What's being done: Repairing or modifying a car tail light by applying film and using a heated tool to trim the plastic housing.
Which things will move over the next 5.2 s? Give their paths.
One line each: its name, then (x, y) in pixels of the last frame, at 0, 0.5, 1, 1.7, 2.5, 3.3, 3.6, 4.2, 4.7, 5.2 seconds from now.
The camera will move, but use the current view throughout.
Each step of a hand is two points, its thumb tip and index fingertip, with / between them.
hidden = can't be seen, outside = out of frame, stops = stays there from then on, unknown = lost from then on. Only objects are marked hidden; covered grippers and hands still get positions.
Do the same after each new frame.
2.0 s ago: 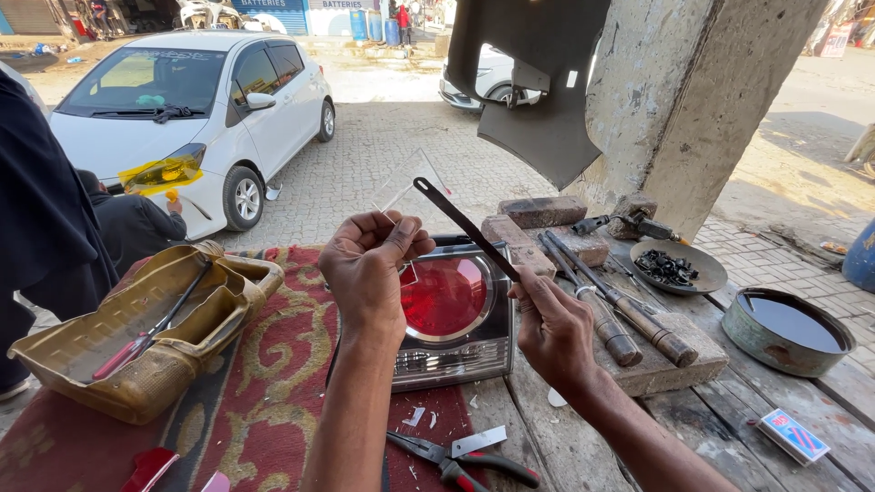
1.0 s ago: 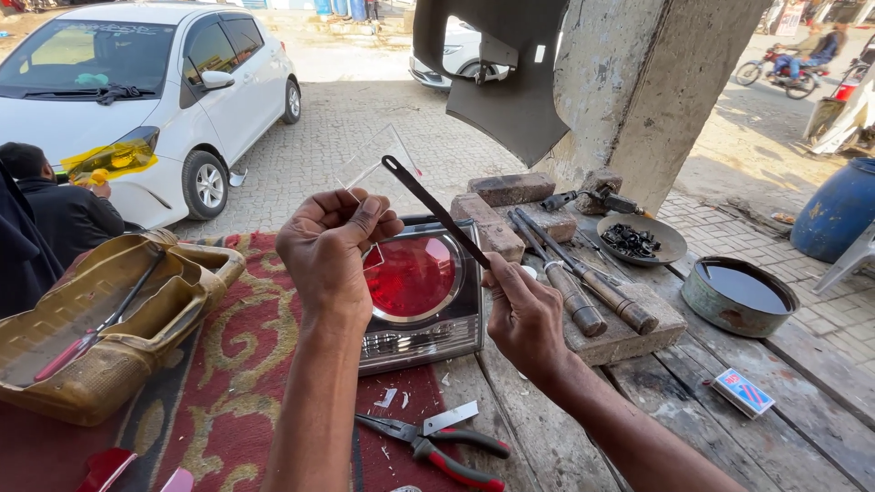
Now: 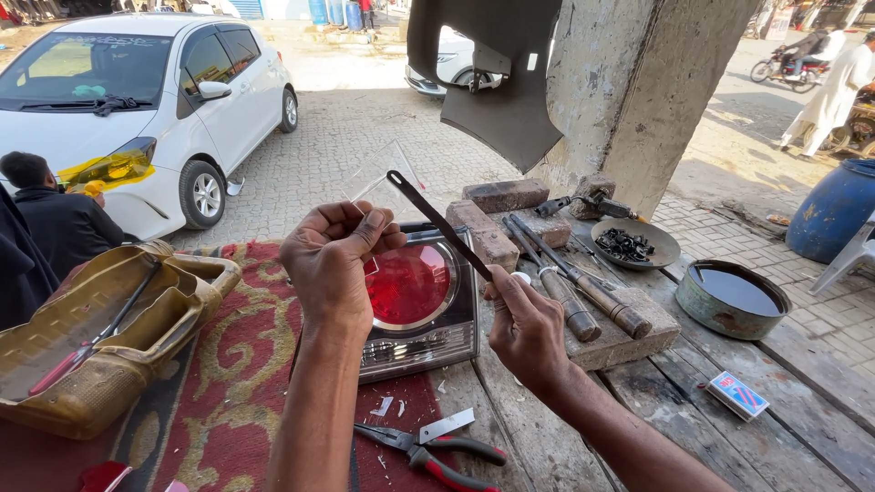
black hacksaw blade: (442, 225) (446, 228) (444, 227) (446, 228) (450, 228) (452, 227) (452, 229) (450, 226) (539, 176) (547, 240)
clear plastic patch: (369, 209) (374, 211) (373, 209) (376, 210) (381, 210) (383, 208) (385, 208) (384, 206) (400, 197) (442, 227)
L-shaped clear plastic offcut: (395, 153) (399, 154) (398, 152) (402, 154) (406, 154) (407, 155) (408, 155) (406, 153) (435, 136) (482, 194)
left hand: (382, 211)/(368, 212) (387, 212)/(373, 213) (385, 210)/(370, 211) (390, 212)/(374, 212) (394, 213)/(378, 214) (397, 213)/(382, 213) (398, 213)/(381, 215) (394, 212)/(382, 214) (401, 200)/(387, 198) (444, 231)/(435, 224)
right hand: (494, 287)/(484, 271) (495, 290)/(484, 274) (494, 289)/(484, 273) (496, 291)/(485, 277) (500, 291)/(487, 279) (500, 290)/(489, 277) (500, 290)/(490, 278) (499, 287)/(488, 273) (563, 225)/(557, 216) (560, 237)/(563, 249)

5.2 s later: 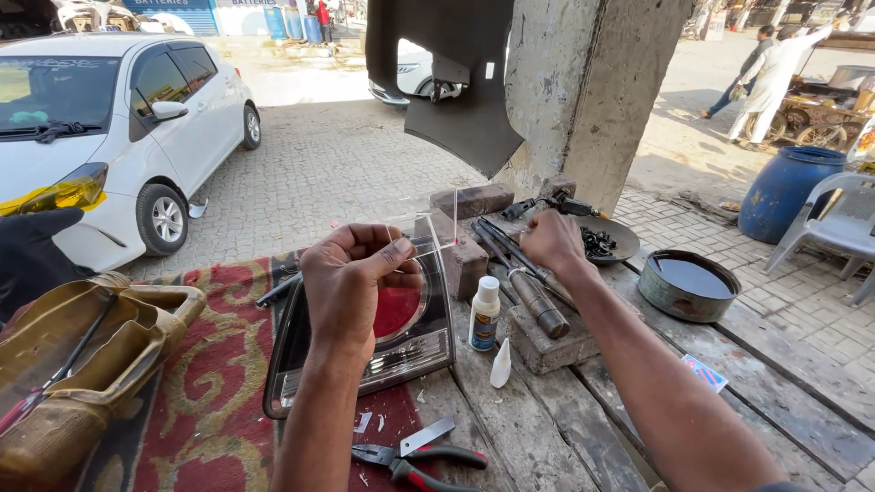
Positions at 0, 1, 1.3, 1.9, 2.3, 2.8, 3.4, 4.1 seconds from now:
clear plastic patch: (406, 241) (427, 256) (387, 243) (400, 255) (371, 240) (389, 247) (375, 244) (400, 233)
L-shaped clear plastic offcut: (443, 205) (469, 229) (463, 274) (466, 402) stops
left hand: (407, 244)/(398, 238) (425, 249)/(416, 249) (378, 229)/(371, 231) (395, 243)/(388, 245) (363, 230)/(357, 231) (383, 237)/(376, 235) (365, 230)/(363, 226) (281, 249)/(284, 243)
right hand: (526, 240)/(529, 251) (463, 213)/(465, 226) (472, 267)/(476, 270) (435, 276)/(430, 271) (465, 297)/(467, 313) (419, 270)/(415, 234) (427, 280)/(409, 254) (414, 259)/(415, 217)

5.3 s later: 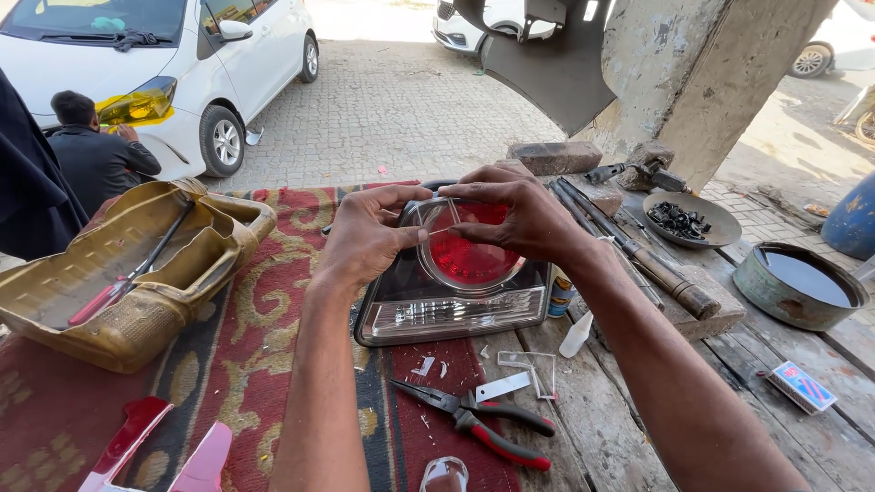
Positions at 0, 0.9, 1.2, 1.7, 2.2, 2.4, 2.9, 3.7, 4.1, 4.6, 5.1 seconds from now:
left hand: (432, 236)/(431, 190) (428, 233)/(423, 189) (423, 226)/(415, 199) (430, 226)/(415, 211) (421, 224)/(410, 210) (420, 226)/(411, 209) (426, 231)/(413, 210) (433, 226)/(416, 207) (438, 226)/(421, 203) stops

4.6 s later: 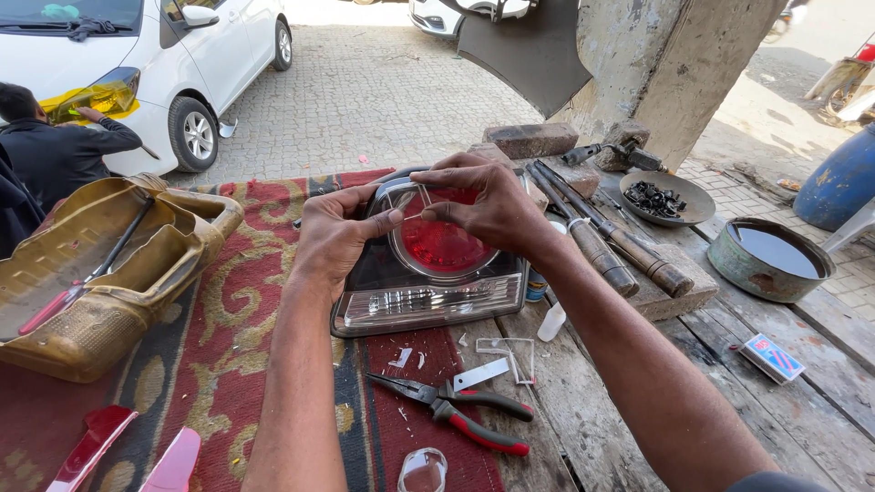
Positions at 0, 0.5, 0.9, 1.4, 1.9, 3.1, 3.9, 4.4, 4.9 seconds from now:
left hand: (414, 211)/(395, 184) (410, 212)/(393, 187) (408, 206)/(392, 184) (414, 211)/(395, 185) (391, 197)/(390, 182) (413, 208)/(395, 186) stops
right hand: (420, 217)/(413, 179) (418, 216)/(411, 178) (417, 217)/(411, 178) (418, 217)/(411, 179) (419, 216)/(411, 179) (417, 216)/(411, 177) (417, 219)/(412, 180) (421, 208)/(419, 167) (449, 180)/(447, 155)

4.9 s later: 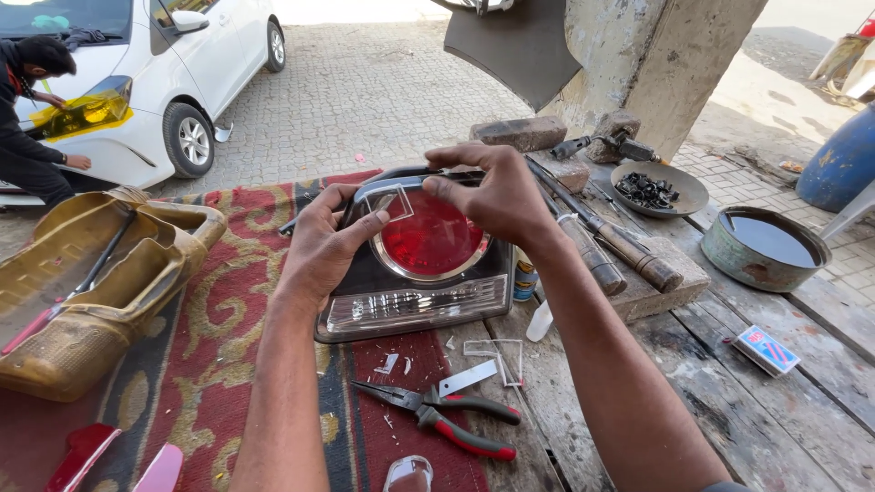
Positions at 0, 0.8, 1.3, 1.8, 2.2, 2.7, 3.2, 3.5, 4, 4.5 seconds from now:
clear plastic patch: (388, 205) (389, 203) (375, 143) (461, 105) (490, 109) (470, 114) (471, 120) (359, 110) (369, 188) (387, 202)
car tail light with round red lens: (421, 256) (422, 252) (448, 188) (530, 176) (546, 167) (519, 158) (513, 169) (420, 164) (404, 241) (415, 252)
left hand: (391, 211)/(377, 194) (391, 211)/(372, 190) (372, 157)/(348, 137) (458, 122)/(428, 95) (486, 127)/(451, 80) (469, 136)/(434, 84) (471, 136)/(434, 88) (356, 121)/(313, 72) (362, 194)/(339, 172) (393, 210)/(368, 183)
right hand: (428, 185)/(425, 159) (454, 184)/(474, 154) (509, 139)/(511, 113) (609, 72)/(610, 102) (643, 84)/(631, 87) (611, 88)/(598, 67) (598, 97)/(596, 87) (494, 86)/(493, 86) (446, 188)/(480, 144) (399, 224)/(395, 176)

